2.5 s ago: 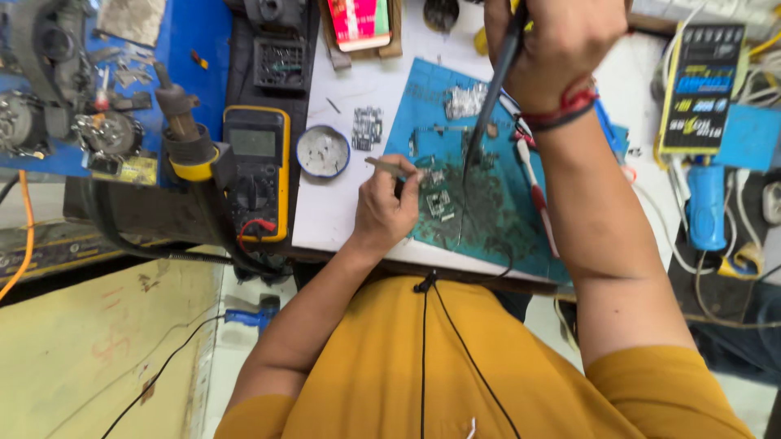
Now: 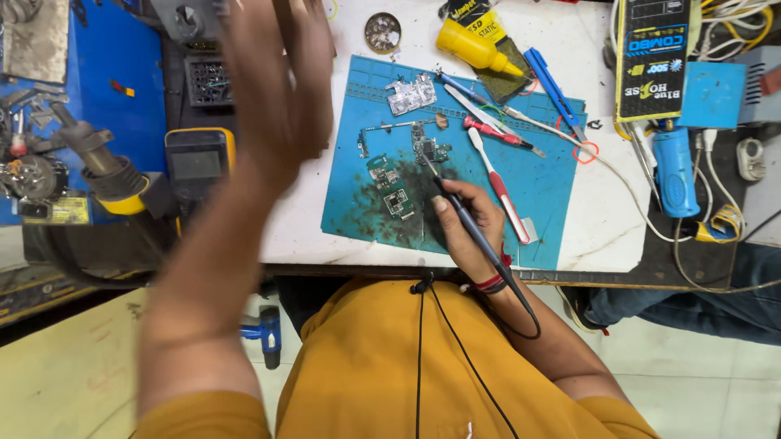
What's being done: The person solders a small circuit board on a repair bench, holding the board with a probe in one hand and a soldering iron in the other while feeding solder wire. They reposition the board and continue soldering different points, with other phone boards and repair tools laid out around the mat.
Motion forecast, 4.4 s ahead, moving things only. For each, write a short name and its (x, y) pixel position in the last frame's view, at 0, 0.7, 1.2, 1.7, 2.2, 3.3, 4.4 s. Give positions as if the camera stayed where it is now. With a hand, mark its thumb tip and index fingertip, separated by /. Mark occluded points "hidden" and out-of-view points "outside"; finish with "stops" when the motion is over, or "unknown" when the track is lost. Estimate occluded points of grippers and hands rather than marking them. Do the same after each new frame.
dark grey soldering iron: (472, 228) (462, 232) (461, 234) (459, 238) (457, 248) stops
right hand: (438, 202)/(445, 183) (424, 204)/(430, 201) (426, 206)/(431, 205) (424, 209)/(430, 207) (420, 212)/(425, 210) stops

